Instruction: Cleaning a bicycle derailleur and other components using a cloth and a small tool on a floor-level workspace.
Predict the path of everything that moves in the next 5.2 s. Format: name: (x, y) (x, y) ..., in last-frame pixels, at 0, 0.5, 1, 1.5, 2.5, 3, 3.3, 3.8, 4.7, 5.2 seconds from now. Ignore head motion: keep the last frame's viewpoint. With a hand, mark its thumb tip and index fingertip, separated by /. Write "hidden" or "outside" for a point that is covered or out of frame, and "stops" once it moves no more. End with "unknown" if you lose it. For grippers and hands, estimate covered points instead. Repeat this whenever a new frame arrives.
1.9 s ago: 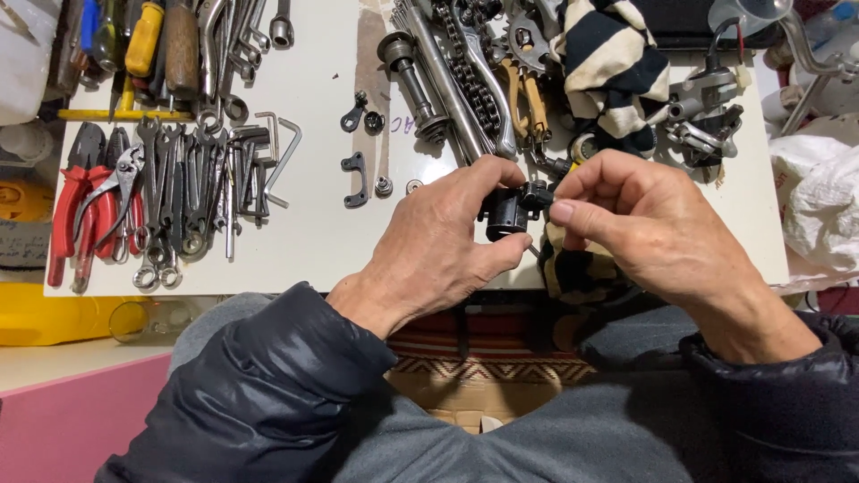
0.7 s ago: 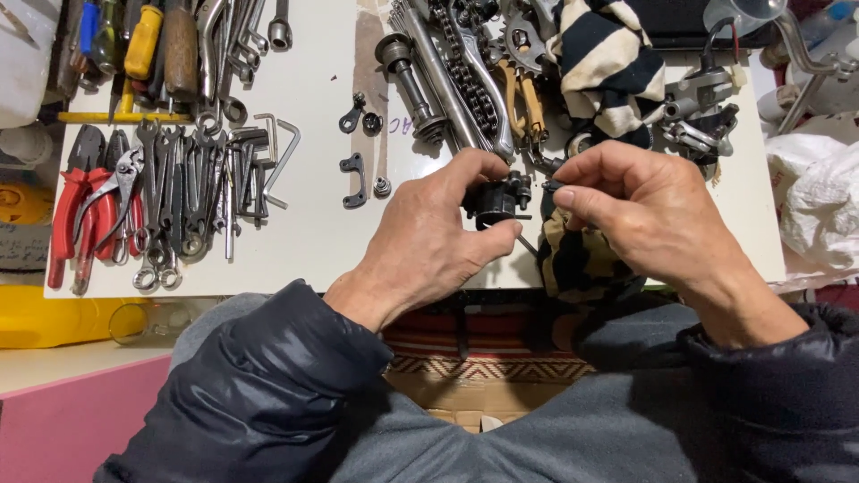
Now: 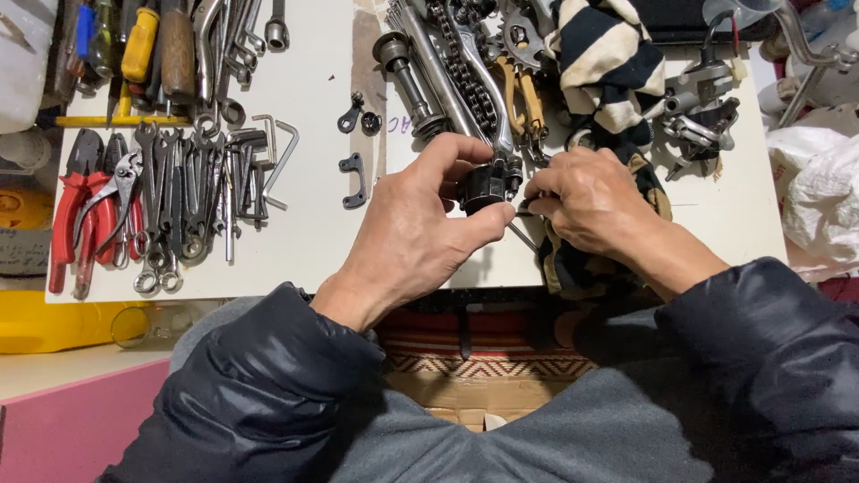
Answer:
black derailleur body with barrel adjuster: (485, 186) (486, 189) (492, 188) (554, 216) (586, 247) (567, 212) (568, 221) (559, 217) (563, 227) (556, 213)
tan and black striped cloth: (591, 260) (591, 260) (578, 237) (674, 214) (843, 246) (699, 241) (652, 253) (618, 242) (634, 249) (640, 265)
left hand: (500, 218)/(492, 163) (504, 220)/(495, 164) (508, 219)/(498, 158) (536, 233)/(558, 184) (572, 258)/(586, 198) (563, 240)/(571, 188) (561, 236)/(571, 200) (560, 230)/(569, 191) (565, 222)/(567, 187) (544, 187)/(565, 177)
right hand: (541, 204)/(536, 199) (544, 197)/(538, 197) (568, 261)/(582, 208) (712, 226)/(701, 222) (653, 208)/(654, 187) (617, 255)/(606, 226) (606, 234)/(596, 220) (599, 245)/(595, 217) (679, 229)/(671, 200) (632, 234)/(619, 209)

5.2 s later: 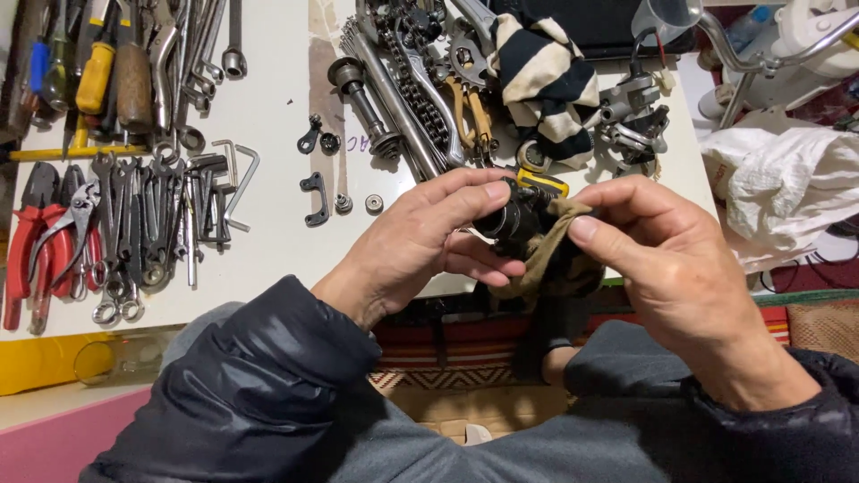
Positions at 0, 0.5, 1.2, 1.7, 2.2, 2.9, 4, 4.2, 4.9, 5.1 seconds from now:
black derailleur body with barrel adjuster: (511, 217) (506, 204) (509, 202) (507, 196) (505, 197) (506, 213) (507, 205) (506, 207) (499, 208) (503, 214)
tan and black striped cloth: (558, 260) (532, 260) (521, 271) (523, 268) (521, 271) (520, 278) (522, 270) (523, 273) (522, 270) (528, 274)
left hand: (496, 194)/(519, 183) (497, 204)/(513, 161) (513, 237)/(513, 158) (510, 234)/(501, 155) (513, 240)/(501, 157) (512, 254)/(507, 175) (508, 250)/(499, 166) (511, 258)/(504, 171) (511, 247)/(494, 177) (514, 248)/(497, 187)
right hand: (584, 233)/(571, 211) (541, 229)/(548, 195) (551, 233)/(543, 221) (547, 233)/(542, 216) (548, 238)/(542, 217) (538, 237)/(530, 224) (550, 230)/(541, 212) (553, 227)/(549, 185) (555, 231)/(543, 215) (547, 230)/(538, 214)

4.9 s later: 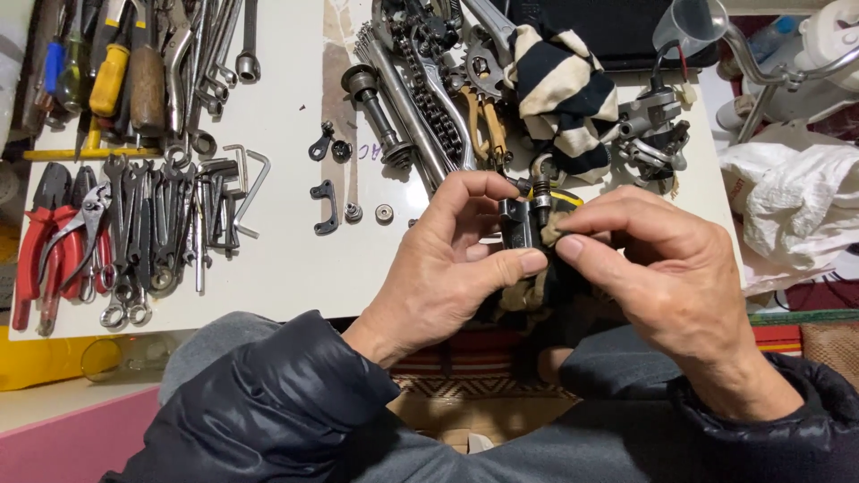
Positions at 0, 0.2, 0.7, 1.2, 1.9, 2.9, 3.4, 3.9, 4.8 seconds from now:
tan and black striped cloth: (540, 290) (546, 293) (561, 281) (567, 276) (555, 297) (559, 298) (537, 322) (549, 309) (545, 309)
left hand: (531, 268)/(514, 197) (534, 269)/(518, 207) (538, 273)/(522, 209) (528, 262)/(525, 182) (529, 270)/(534, 189) (524, 260)/(533, 189) (517, 235)/(536, 191) (529, 271)/(542, 205) (519, 257)/(537, 215)
right hand: (575, 251)/(563, 235) (566, 250)/(557, 233) (579, 230)/(577, 226) (624, 236)/(619, 197) (573, 248)/(563, 230) (576, 253)/(566, 242) (567, 302)/(562, 291) (561, 263)/(555, 254) (557, 272)/(550, 258)

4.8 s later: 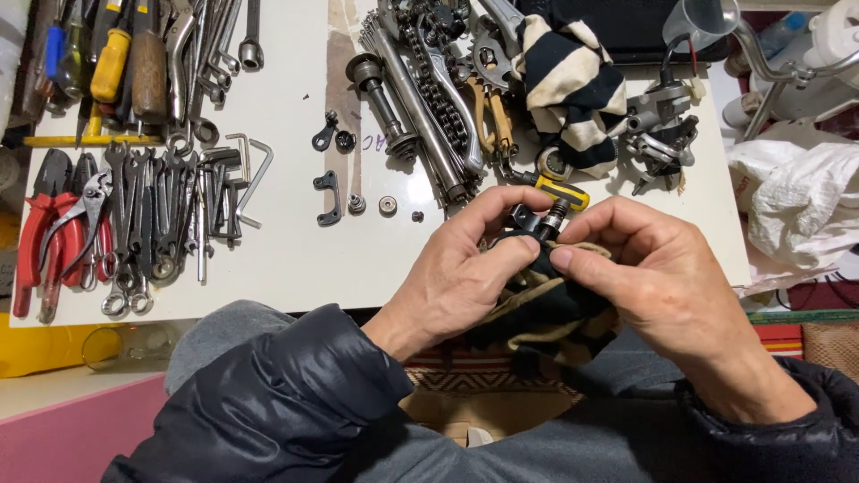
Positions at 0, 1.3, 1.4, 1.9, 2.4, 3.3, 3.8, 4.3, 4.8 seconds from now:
black derailleur body with barrel adjuster: (529, 227) (535, 233) (536, 233) (544, 239) (517, 231) (537, 226) (539, 234) stops
left hand: (528, 250)/(547, 208) (527, 248)/(546, 223) (528, 249)/(543, 226) (537, 254)/(550, 235) (518, 227)/(530, 210) (543, 259)/(539, 198) (549, 266)/(541, 209) (547, 265)/(537, 211) (549, 274)/(514, 163)
right hand: (566, 266)/(559, 253) (574, 255)/(560, 239) (578, 257)/(563, 239) (593, 261)/(571, 248) (606, 244)/(580, 223) (598, 238)/(592, 221) (590, 244)/(592, 227) (577, 238)/(588, 214) (589, 242)/(597, 199)

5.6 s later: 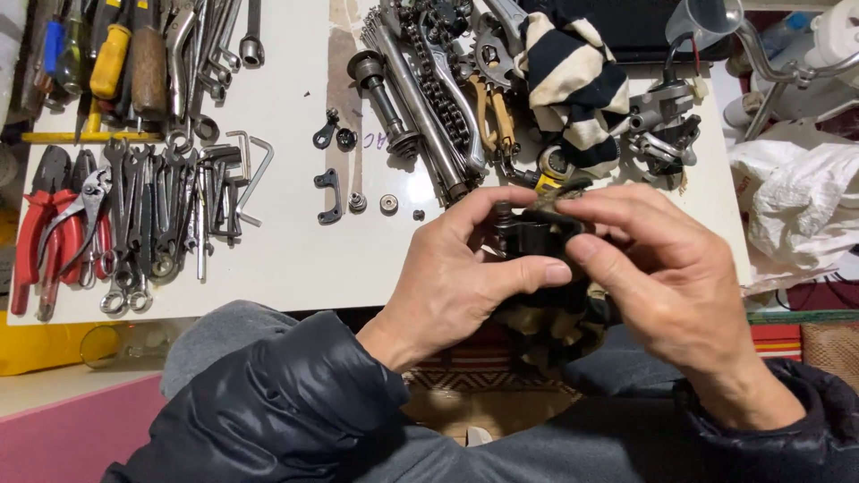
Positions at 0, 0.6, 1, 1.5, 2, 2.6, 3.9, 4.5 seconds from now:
tan and black striped cloth: (558, 314) (551, 310) (548, 314) (549, 314) (553, 311) (555, 297) (552, 298) (552, 283)
left hand: (555, 277)/(541, 203) (556, 274)/(540, 203) (556, 281)/(544, 221) (547, 278)/(533, 216) (545, 288)/(542, 232) (529, 284)/(539, 224) (519, 281)/(531, 210) (517, 260)/(524, 205)
right hand: (581, 250)/(565, 204) (597, 230)/(585, 208) (572, 243)/(563, 226) (571, 254)/(558, 231) (560, 273)/(544, 257) (573, 286)/(560, 276) (555, 276)/(543, 252) (566, 262)/(548, 248)

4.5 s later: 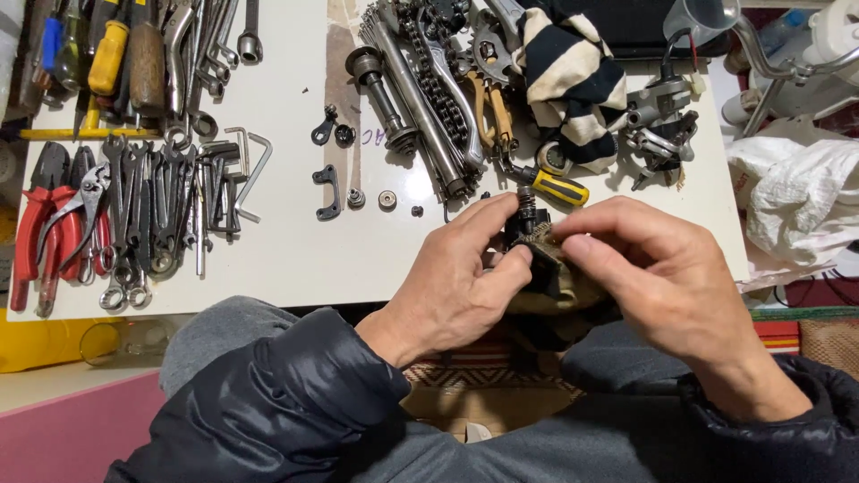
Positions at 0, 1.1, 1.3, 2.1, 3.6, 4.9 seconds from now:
black derailleur body with barrel adjuster: (526, 227) (528, 232) (527, 232) (531, 223) (544, 245) (516, 233)
tan and black striped cloth: (553, 282) (549, 284) (536, 284) (541, 278) (547, 270) (639, 256)
left hand: (518, 259)/(524, 204) (517, 268)/(527, 207) (516, 268)/(524, 209) (519, 269)/(525, 208) (531, 258)/(541, 235) (494, 210)/(512, 212)
right hand: (567, 261)/(549, 247) (583, 230)/(577, 227) (584, 228)/(584, 226) (561, 278)/(554, 266) (575, 235)/(579, 231) (819, 196)/(802, 186)

